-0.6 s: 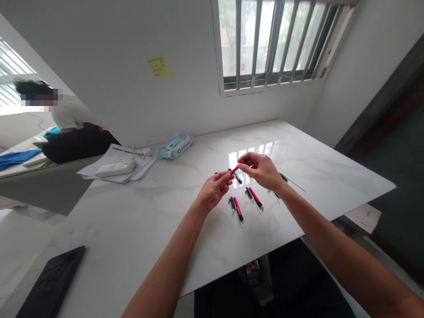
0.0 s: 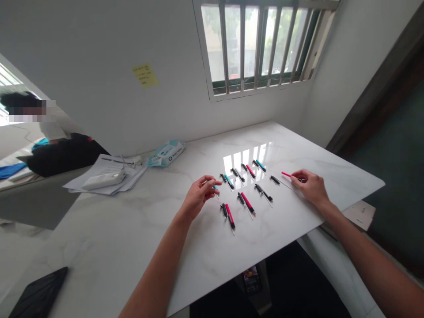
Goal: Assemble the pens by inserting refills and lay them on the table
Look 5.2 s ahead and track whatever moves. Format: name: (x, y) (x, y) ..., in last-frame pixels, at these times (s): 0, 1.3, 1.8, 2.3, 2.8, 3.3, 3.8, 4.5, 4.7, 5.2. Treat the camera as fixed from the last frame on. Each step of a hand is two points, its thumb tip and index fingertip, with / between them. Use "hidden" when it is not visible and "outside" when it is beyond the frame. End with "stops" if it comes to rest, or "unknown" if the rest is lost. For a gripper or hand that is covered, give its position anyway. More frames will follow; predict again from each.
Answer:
red pen barrel: (290, 176) (289, 180) (286, 183) stops
black pen top with clip: (209, 183) (209, 183) (209, 183) (209, 183) (209, 183) (209, 183) (201, 178) (183, 195) stops
left hand: (217, 181)/(215, 182) (280, 183)/(282, 179) unknown
right hand: (291, 177)/(292, 178) (287, 177)/(287, 182) (284, 180)/(286, 184) (285, 181)/(286, 185) (230, 187)/(217, 171) (212, 192)/(197, 179) (205, 185)/(192, 175) (203, 184)/(200, 181) (207, 180)/(202, 181) (211, 180)/(207, 180)

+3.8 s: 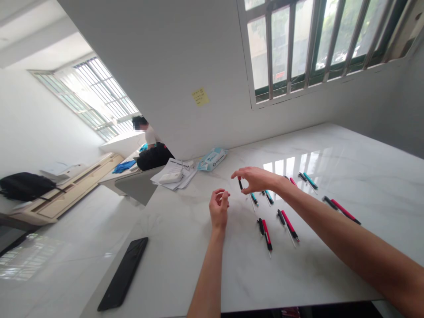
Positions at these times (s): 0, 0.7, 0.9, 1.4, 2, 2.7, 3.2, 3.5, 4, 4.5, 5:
teal pen barrel: (254, 199) (254, 199) (254, 199) (254, 199) (254, 199) (254, 199) (254, 199) (254, 199) (254, 199) (254, 197) (237, 197)
black pen top with clip: (240, 184) (223, 198) (224, 198) (224, 198) (227, 197) (228, 197) (227, 198) (226, 198) (216, 193) (222, 190) (228, 195)
left hand: (226, 192)/(226, 193) (232, 194)/(230, 193) (232, 193)/(230, 192) (233, 193)/(231, 193) (235, 194)/(231, 194) (236, 195)/(231, 195) (236, 195)/(231, 195) (235, 196)/(231, 195) (224, 194)/(221, 193) (228, 193)/(229, 193) (234, 195)/(235, 197)
right hand: (244, 192)/(232, 180) (242, 189)/(240, 186) (246, 186)/(241, 186) (249, 186)/(245, 186) (235, 192)/(231, 188) (233, 191)/(240, 196) (234, 194)/(236, 195) (234, 193)/(235, 195) (231, 195)/(232, 195) (256, 207)/(242, 190) (240, 207)/(229, 196)

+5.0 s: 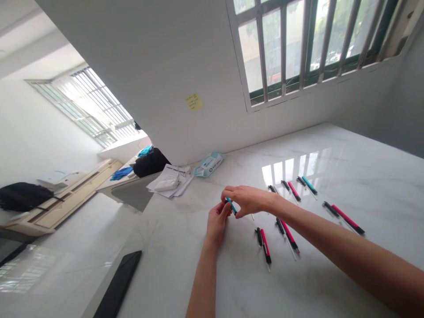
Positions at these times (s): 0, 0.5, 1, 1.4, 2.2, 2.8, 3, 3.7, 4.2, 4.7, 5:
teal pen barrel: (232, 207) (227, 205) (230, 207) (233, 209) (232, 208) (232, 209) (231, 207) (222, 206) (229, 207) stops
black pen top with clip: (224, 203) (219, 200) (226, 200) (229, 202) (229, 201) (228, 201) (227, 201) (216, 199) (226, 201) stops
thin pen refill: (251, 212) (251, 212) (251, 212) (251, 212) (251, 212) (251, 212) (251, 212) (241, 192) (234, 176) (229, 187) (226, 184)
left hand: (230, 203)/(232, 205) (226, 202)/(226, 198) (232, 203)/(231, 199) (235, 205)/(235, 202) (235, 205)/(235, 200) (235, 205)/(234, 201) (234, 204)/(233, 199) (223, 202)/(223, 197) (233, 204)/(231, 199) stops
right hand: (236, 217)/(224, 205) (245, 205)/(243, 199) (237, 192)/(234, 191) (235, 198)/(233, 198) (236, 189)/(230, 192) (236, 195)/(234, 196) (251, 196)/(245, 200) (241, 191)/(237, 195) (232, 176)/(230, 178) (228, 185)/(228, 189) (227, 188)/(226, 191)

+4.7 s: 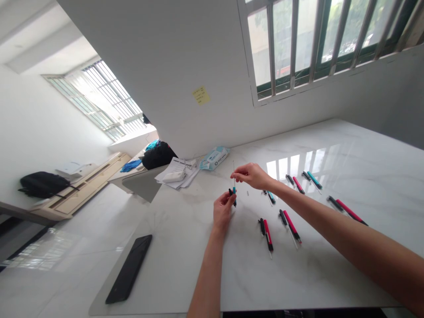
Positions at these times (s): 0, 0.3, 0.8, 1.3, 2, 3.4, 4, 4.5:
black pen top with clip: (231, 192) (232, 193) (227, 191) (229, 190) (238, 192) stops
thin pen refill: (234, 177) (231, 174) (230, 181) (232, 180) (247, 184) stops
right hand: (233, 176)/(233, 180) (232, 179)/(231, 183) (246, 187)/(241, 188) (250, 185)/(246, 187) (258, 171)/(253, 171) (257, 172)/(252, 174) (248, 173)/(248, 167) (248, 178)/(246, 173)

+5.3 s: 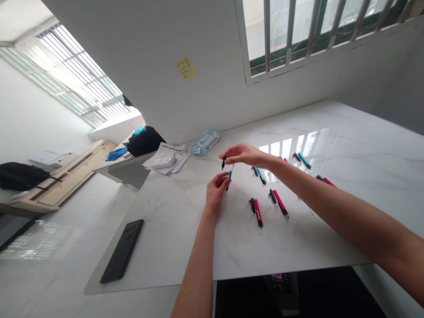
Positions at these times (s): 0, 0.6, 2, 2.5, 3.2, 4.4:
black pen top with clip: (224, 163) (243, 152) (237, 166) stops
right hand: (226, 163)/(222, 161) (245, 157)/(240, 156) (239, 171)/(236, 170) (237, 174)/(232, 170) stops

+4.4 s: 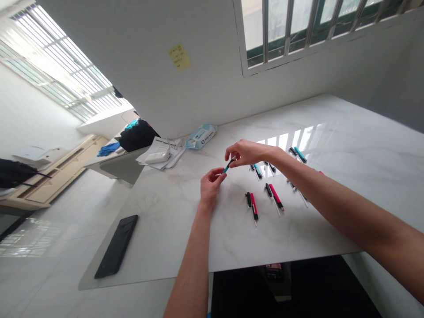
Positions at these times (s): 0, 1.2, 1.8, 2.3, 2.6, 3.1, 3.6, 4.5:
teal pen barrel: (225, 170) (216, 171) (211, 183) (199, 186) (197, 186) stops
black pen top with clip: (230, 163) (202, 170) (201, 170) (195, 172) (194, 173) stops
black pen top with clip: (252, 167) (252, 167) (252, 167) (252, 167) (249, 162) (229, 166) (223, 166) (225, 168)
left hand: (227, 174)/(224, 170) (209, 169)/(205, 166) (206, 169)/(198, 169) (198, 171)/(194, 171) (204, 168)/(202, 165) (228, 166)/(226, 165) (228, 169)/(224, 165) (230, 171)/(227, 167)
right hand: (230, 166)/(230, 164) (229, 173)/(234, 179) (244, 161)/(243, 159) (254, 173)/(242, 160) (252, 168)/(243, 160) (230, 176)/(223, 166) (239, 163)/(236, 156) (234, 161)/(230, 160)

